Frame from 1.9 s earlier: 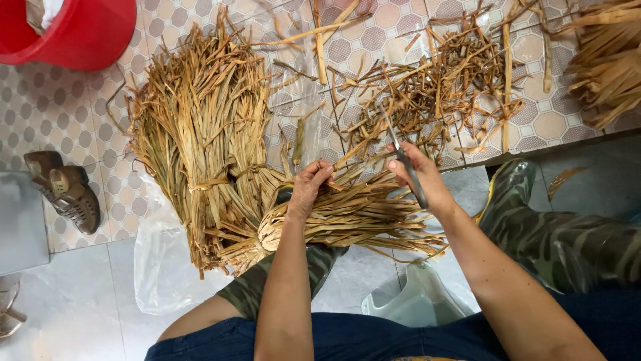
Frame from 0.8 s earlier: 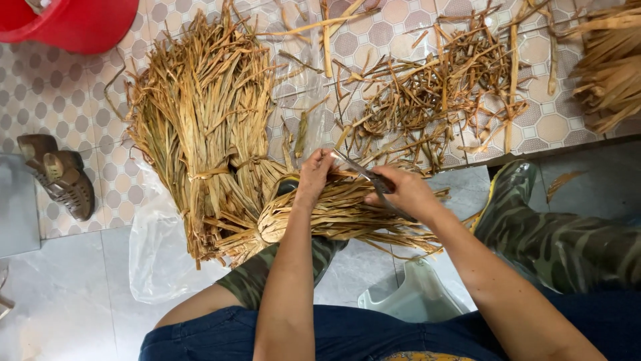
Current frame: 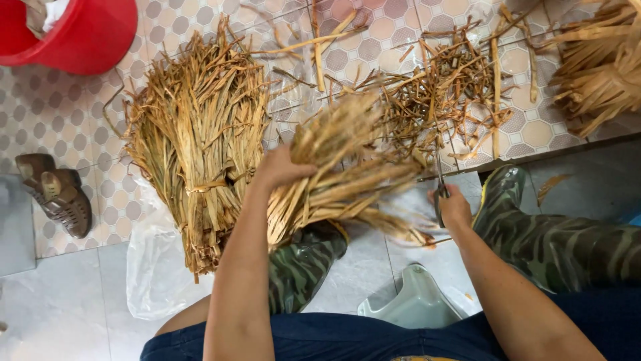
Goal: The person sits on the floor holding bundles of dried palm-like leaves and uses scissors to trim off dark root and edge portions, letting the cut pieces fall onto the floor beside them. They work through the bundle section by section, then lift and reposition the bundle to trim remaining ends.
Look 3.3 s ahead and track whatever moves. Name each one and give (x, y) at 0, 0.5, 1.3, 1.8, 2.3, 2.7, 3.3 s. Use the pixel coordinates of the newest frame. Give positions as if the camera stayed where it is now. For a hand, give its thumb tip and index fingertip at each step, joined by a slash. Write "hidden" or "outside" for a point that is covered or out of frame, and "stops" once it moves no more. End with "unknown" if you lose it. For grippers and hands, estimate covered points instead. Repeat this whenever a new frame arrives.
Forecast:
metal scissors with dark handles: (441, 189) (431, 210) (440, 193) (449, 177) stops
tied bundle of golden dried leaves: (316, 180) (267, 135) (308, 147) (392, 103) (441, 85) outside outside
left hand: (315, 174)/(302, 154) (266, 113)/(256, 93) (259, 156)/(228, 124) (341, 155)/(317, 89) (370, 147)/(339, 95) (497, 81)/outside (525, 36)/outside
right hand: (427, 193)/(440, 191) (411, 197)/(430, 205) (410, 119)/(369, 105) (457, 104)/(448, 62) (546, 106)/(513, 35) outside (567, 4)/outside

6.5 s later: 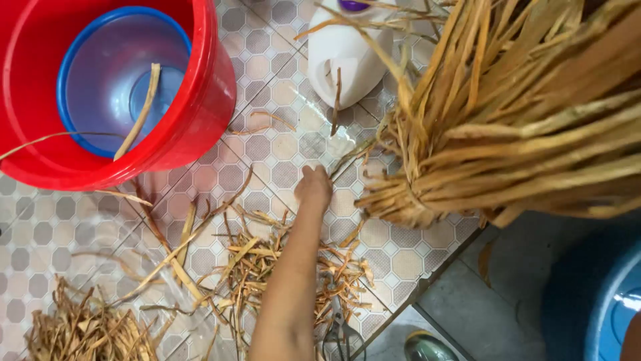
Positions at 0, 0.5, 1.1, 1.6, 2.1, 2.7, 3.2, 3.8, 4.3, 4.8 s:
metal scissors with dark handles: (340, 339) (340, 339) (340, 339) (340, 339) (340, 339) (340, 339) (340, 339) (336, 258) (352, 246) (352, 240)
tied bundle of golden dried leaves: hidden (516, 60) (532, 35) (429, 109) (383, 110) stops
tied bundle of dried leaves with dark tips: (90, 336) (90, 336) (90, 336) (90, 336) outside outside (203, 268) (231, 286) (236, 306) (251, 279)
left hand: (328, 178)/(317, 169) (473, 8)/outside (494, 87)/outside (469, 194)/(457, 141) outside outside outside/(205, 353) outside/(204, 359) outside/(217, 360) (286, 276)/(256, 269)

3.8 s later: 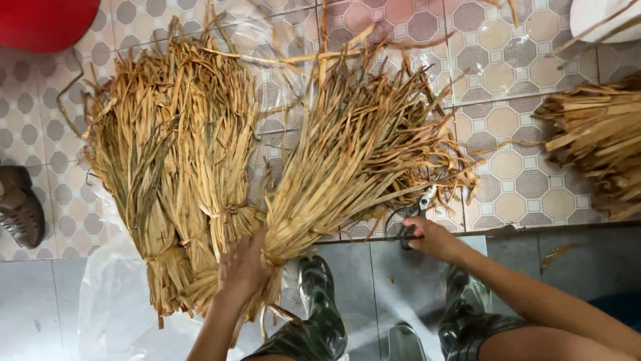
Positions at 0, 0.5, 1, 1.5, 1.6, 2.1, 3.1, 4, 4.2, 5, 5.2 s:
metal scissors with dark handles: (417, 215) (434, 214) (446, 210) (477, 213) (464, 215) (523, 215) (435, 346) (455, 348) (453, 341) (432, 359) (424, 344)
tied bundle of dried leaves with dark tips: (320, 180) (320, 200) (328, 183) (320, 201) (316, 198) (330, 218) (316, 293) (327, 315) (324, 301) (329, 307) (327, 308)
left hand: (276, 272)/(264, 225) (277, 254)/(276, 234) (359, 199)/(334, 176) (363, 244)/(365, 212) (367, 253)/(369, 231) (347, 220)/(349, 210) (325, 262)/(327, 266) (338, 276)/(345, 270) (335, 267)/(339, 258) (348, 276)/(344, 261) (353, 284)/(346, 264)
right hand: (408, 243)/(404, 223) (422, 237)/(427, 229) (453, 238)/(444, 221) (482, 231)/(480, 207) (476, 231)/(471, 201) (525, 239)/(520, 203) (413, 342)/(414, 306) (428, 334)/(430, 290) (430, 338)/(433, 296) (418, 356)/(417, 315) (408, 346)/(409, 310)

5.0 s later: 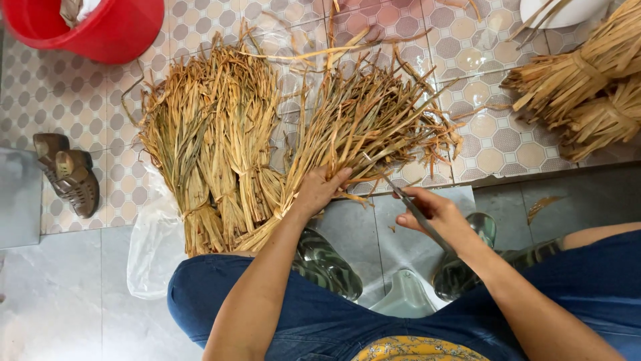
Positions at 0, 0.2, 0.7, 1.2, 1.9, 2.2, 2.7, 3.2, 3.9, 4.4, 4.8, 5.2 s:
metal scissors with dark handles: (408, 203) (402, 197) (423, 184) (439, 180) (413, 210) (421, 210) (396, 234) (392, 216) (386, 215) (360, 263) (367, 267) (370, 230)
tied bundle of dried leaves with dark tips: (335, 145) (334, 145) (333, 144) (331, 146) (327, 150) (326, 150) (333, 149) (331, 150) (327, 159) (337, 150) (336, 146) (328, 153)
left hand: (349, 170)/(347, 173) (353, 177)/(348, 176) (359, 187)/(358, 176) (366, 197)/(362, 197) (372, 204)/(381, 177) (382, 201)/(382, 182) (327, 155)/(334, 165) (337, 164)/(343, 174) (383, 244)/(382, 225) (339, 159)/(330, 143) (336, 168)/(331, 158) (355, 210)/(355, 199)
right hand: (400, 217)/(399, 194) (394, 214)/(395, 196) (418, 192)/(411, 187) (425, 195)/(427, 187) (401, 227)/(407, 208) (408, 223)/(413, 211) (386, 241)/(384, 233) (382, 222)/(381, 221) (384, 226)/(389, 208) (361, 265)/(364, 263) (365, 265)/(366, 260) (376, 243)/(376, 234)

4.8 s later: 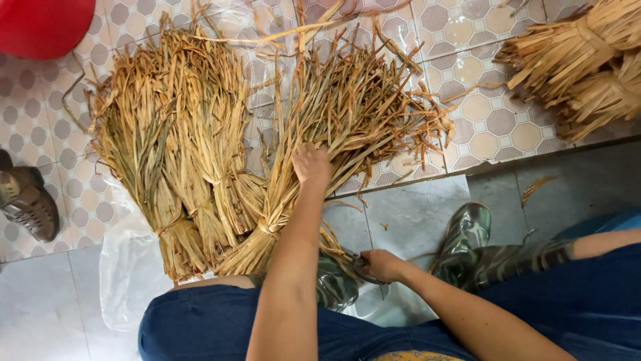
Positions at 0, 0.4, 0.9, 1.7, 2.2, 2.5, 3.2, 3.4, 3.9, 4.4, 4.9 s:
metal scissors with dark handles: (365, 267) (364, 229) (412, 189) (379, 225) (367, 210) (413, 199) (379, 212) (380, 212) (384, 197) (407, 196) (389, 211)
tied bundle of dried leaves with dark tips: (320, 140) (312, 153) (315, 148) (311, 152) stops
left hand: (323, 164)/(317, 154) (347, 214)/(347, 201) (331, 181)/(330, 170) (299, 160)/(309, 153) (313, 173)/(322, 170) (301, 163)/(313, 164) (322, 180)/(323, 169) (324, 180)/(324, 170) (323, 181)/(324, 170) (327, 176)/(334, 171) (331, 176)/(335, 181)
right hand: (363, 266)/(363, 259) (372, 243)/(371, 233) (404, 194)/(405, 174) (376, 242)/(370, 215) (366, 220)/(356, 209) (396, 214)/(393, 195) (368, 223)/(368, 193) (367, 223)/(368, 191) (375, 212)/(378, 186) (394, 213)/(396, 187) (375, 226)/(379, 196)

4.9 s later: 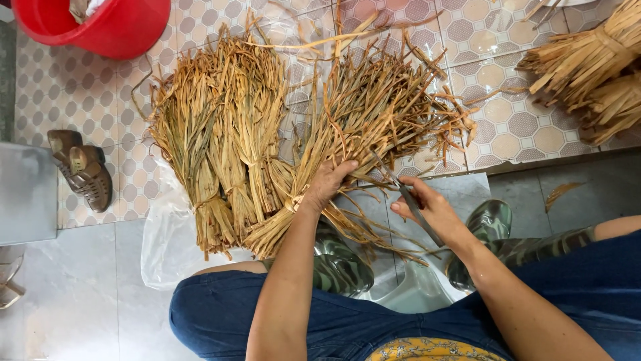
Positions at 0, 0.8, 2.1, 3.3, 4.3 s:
metal scissors with dark handles: (407, 196) (409, 187) (432, 172) (412, 188) (421, 197)
left hand: (355, 162)/(358, 169) (358, 166)/(360, 164) (368, 171)/(371, 174) (376, 174)/(375, 175) (401, 204)/(386, 203)
right hand: (393, 207)/(398, 183) (396, 210)/(407, 179) (412, 190)/(417, 170) (396, 210)/(413, 183) (404, 207)/(416, 189)

